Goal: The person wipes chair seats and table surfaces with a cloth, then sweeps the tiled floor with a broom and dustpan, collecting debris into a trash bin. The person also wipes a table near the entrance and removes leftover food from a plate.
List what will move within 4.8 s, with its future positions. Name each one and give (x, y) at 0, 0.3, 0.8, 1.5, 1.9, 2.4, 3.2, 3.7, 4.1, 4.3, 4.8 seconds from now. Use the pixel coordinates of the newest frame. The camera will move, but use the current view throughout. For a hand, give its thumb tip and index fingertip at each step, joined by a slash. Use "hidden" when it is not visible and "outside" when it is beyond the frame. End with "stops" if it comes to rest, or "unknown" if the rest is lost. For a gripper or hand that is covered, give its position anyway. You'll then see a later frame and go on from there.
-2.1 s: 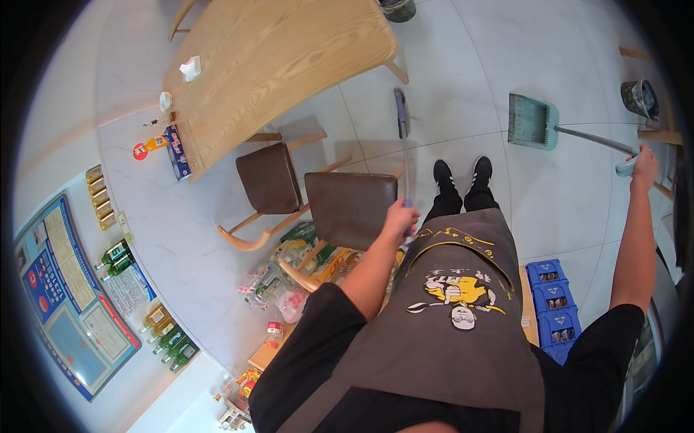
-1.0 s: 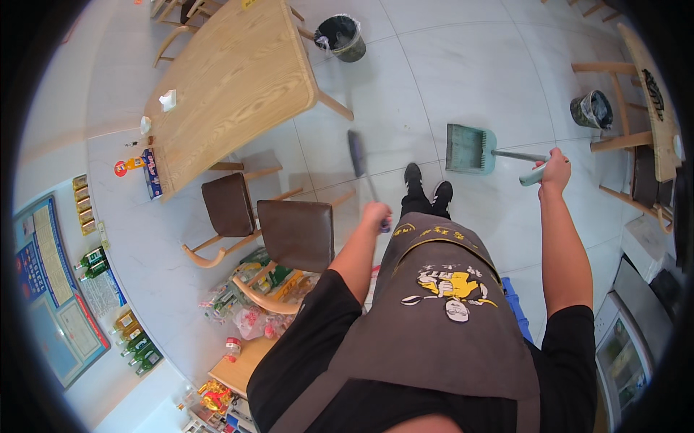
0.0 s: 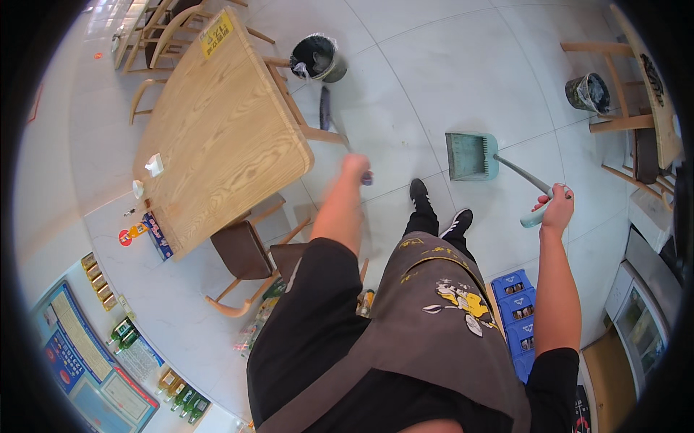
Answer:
purple broom with metal handle: (337, 130) (378, 143) (363, 65) (377, 133) (401, 92) (393, 168) (418, 154) (357, 154) (376, 179) (398, 208) (443, 234)
teal long-handled dustpan: (474, 157) (473, 154) (470, 148) (475, 157) (478, 159) (492, 173) (509, 216) (499, 198) (493, 184) (496, 177) (502, 160)
left hand: (368, 166)/(368, 169) (376, 205)/(375, 194) (364, 118)/(361, 116) (352, 205)/(350, 187) (390, 146)/(388, 140) (339, 235)/(345, 214) (355, 186)/(367, 171) (322, 216)/(323, 199) (370, 238)/(369, 225) (383, 270)/(383, 255) (436, 296)/(430, 278)
right hand: (557, 186)/(555, 187) (560, 178)/(558, 180) (563, 191)/(561, 189) (560, 195)/(558, 192) (564, 198)/(562, 196) (565, 214)/(564, 212) (561, 298)/(557, 294) (576, 268)/(573, 263) (596, 240)/(592, 236) (597, 210)/(593, 206) (612, 154)/(610, 154)

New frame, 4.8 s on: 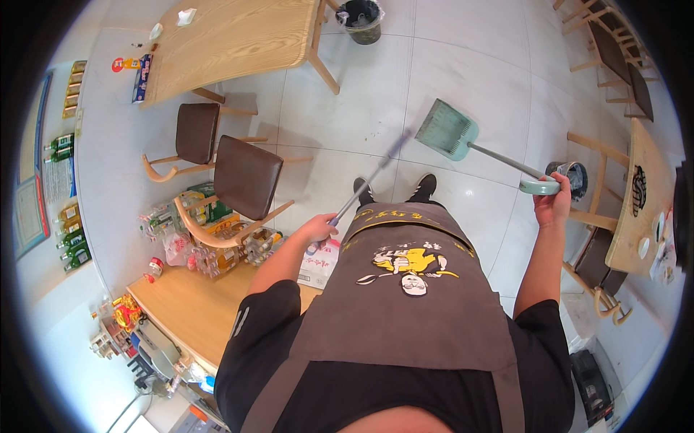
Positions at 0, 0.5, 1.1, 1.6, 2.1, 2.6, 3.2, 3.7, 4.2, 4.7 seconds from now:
purple broom with metal handle: (370, 180) (342, 161) (394, 162) (367, 147) (338, 135) (338, 127) (313, 158) (367, 168) (354, 167) (329, 173)
teal long-handled dustpan: (449, 131) (466, 136) (450, 157) (473, 166) (445, 148) (404, 139) (387, 138) (389, 137) (395, 144) (402, 143)
left hand: (338, 231)/(340, 216) (313, 184)/(319, 176) (367, 193)/(371, 190) (352, 176)/(353, 174) (326, 185)/(326, 175) (323, 173)/(323, 165) (306, 211)/(308, 202) (347, 219)/(350, 205) (351, 214)/(354, 205) (339, 211)/(338, 207)
right hand: (557, 173)/(555, 174) (556, 195)/(555, 196) (568, 238)/(565, 235) (579, 234)/(577, 235) (565, 216)/(562, 216) (530, 197)/(528, 195) (455, 131)/(456, 134) (436, 110)/(435, 115) (453, 125)/(452, 130) (467, 128)/(465, 132)

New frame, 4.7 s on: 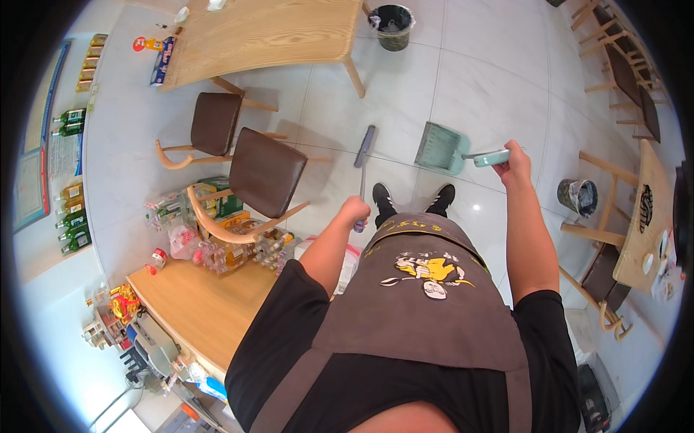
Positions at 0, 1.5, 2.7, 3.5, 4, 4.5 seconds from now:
purple broom with metal handle: (363, 173) (339, 154) (383, 93) (440, 26) outside outside
teal long-handled dustpan: (444, 149) outside outside outside outside outside
left hand: (370, 213)/(368, 209) (347, 182)/(347, 185) (386, 123)/(384, 124) (448, 57)/(447, 56) outside outside
right hand: (506, 141)/(503, 145) (486, 19)/(492, 10) (519, 57)/(514, 45) (566, 0)/outside (586, 1)/(588, 4) outside

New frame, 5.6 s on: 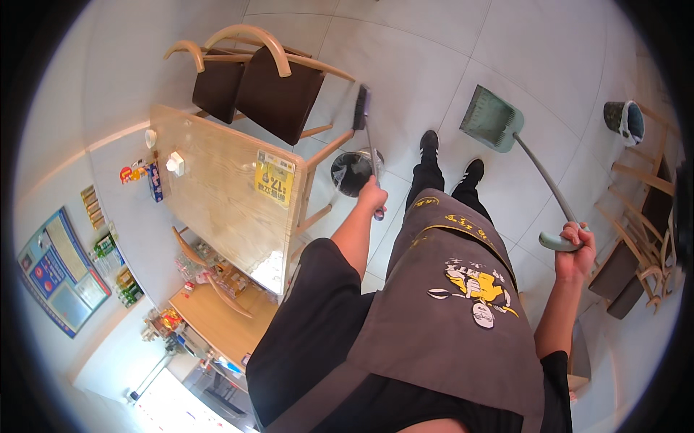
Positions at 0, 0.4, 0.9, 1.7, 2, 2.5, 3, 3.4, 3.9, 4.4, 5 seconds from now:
purple broom with metal handle: (370, 141) (375, 151) (419, 153) (404, 140) (371, 138) (427, 123) (522, 115) (612, 128) (648, 95) (638, 111) (640, 125)
teal long-handled dustpan: (493, 120) (483, 123) (445, 117) (445, 114) (443, 115) (488, 117) (604, 214) (627, 224) (646, 190) (659, 177) (659, 188)
left hand: (381, 193)/(371, 173) (378, 217)/(367, 194) (416, 205)/(413, 182) (389, 194)/(388, 171) (380, 191)/(376, 170) (400, 193)/(395, 165) (494, 158)/(493, 151) (584, 144)/(584, 134) (634, 92)/(631, 90) (627, 99)/(621, 96) (631, 107)/(626, 106)
right hand: (581, 232)/(584, 225) (571, 179)/(574, 182) (498, 88)/(499, 94) (508, 102)/(506, 107) (508, 101)/(506, 107) (586, 198)/(579, 199) (608, 284)/(603, 279) (617, 289)/(613, 283) (640, 265)/(636, 262) (655, 243)/(651, 238) (652, 239)/(647, 232)

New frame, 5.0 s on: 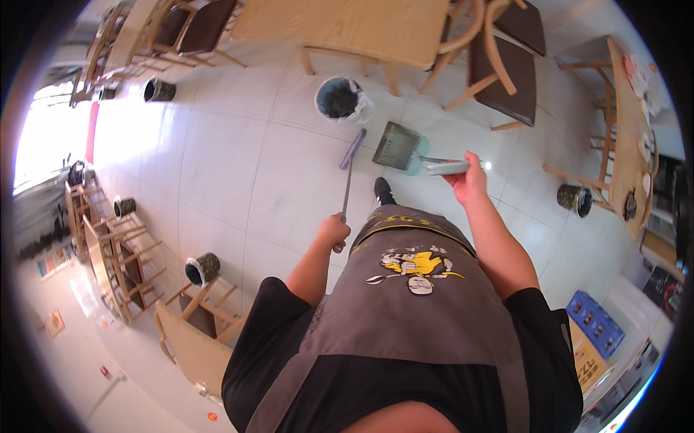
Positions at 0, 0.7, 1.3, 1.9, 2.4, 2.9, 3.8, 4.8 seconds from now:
purple broom with metal handle: (348, 182) (422, 184) (523, 213) (591, 218) (598, 223) (583, 239) (569, 222) (593, 310)
teal long-handled dustpan: (402, 149) (510, 205) (566, 280) (584, 293) (598, 304) (624, 297) (621, 285) (569, 330)
dark trash bin with plastic liner: (575, 199) (575, 199) (575, 199) (575, 199) (580, 204) (575, 231) stops
left hand: (343, 232)/(343, 218) (385, 228)/(389, 218) (491, 225)/(493, 220) (582, 211)/(584, 210) (585, 222)/(587, 223) (572, 230)/(573, 229) (556, 220)/(558, 218) (594, 310)/(588, 307)
right hand: (468, 152)/(461, 157) (531, 262)/(528, 263) (544, 329)/(543, 331) (554, 343)/(552, 345) (559, 357)/(558, 358) (588, 336)/(589, 338) (577, 307)/(582, 306) (552, 373)/(550, 374)

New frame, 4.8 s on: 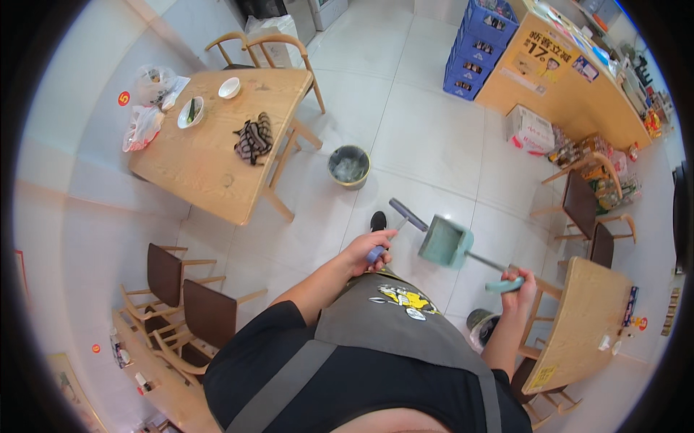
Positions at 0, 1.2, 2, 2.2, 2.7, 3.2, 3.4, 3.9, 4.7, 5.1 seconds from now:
purple broom with metal handle: (398, 227) (392, 19) (338, 1) (330, 14) (308, 33) (313, 24) (323, 24) (361, 31) (459, 65) (475, 80)
teal long-handled dustpan: (447, 244) (438, 60) (361, 12) (352, 11) (324, 10) (315, 12) (316, 16) (338, 21) (402, 47) (440, 76)
left hand: (388, 242)/(396, 233) (401, 10)/(411, 16) outside (344, 15)/(342, 18) (326, 34)/(324, 38) (325, 27)/(325, 31) (340, 26)/(336, 32) (388, 22)/(388, 26) (457, 50)/(458, 48) (472, 61)/(473, 60)
right hand: (522, 268)/(523, 272) (474, 33)/(476, 37) outside outside outside outside outside outside (348, 11)/(350, 13) (365, 40)/(367, 41)

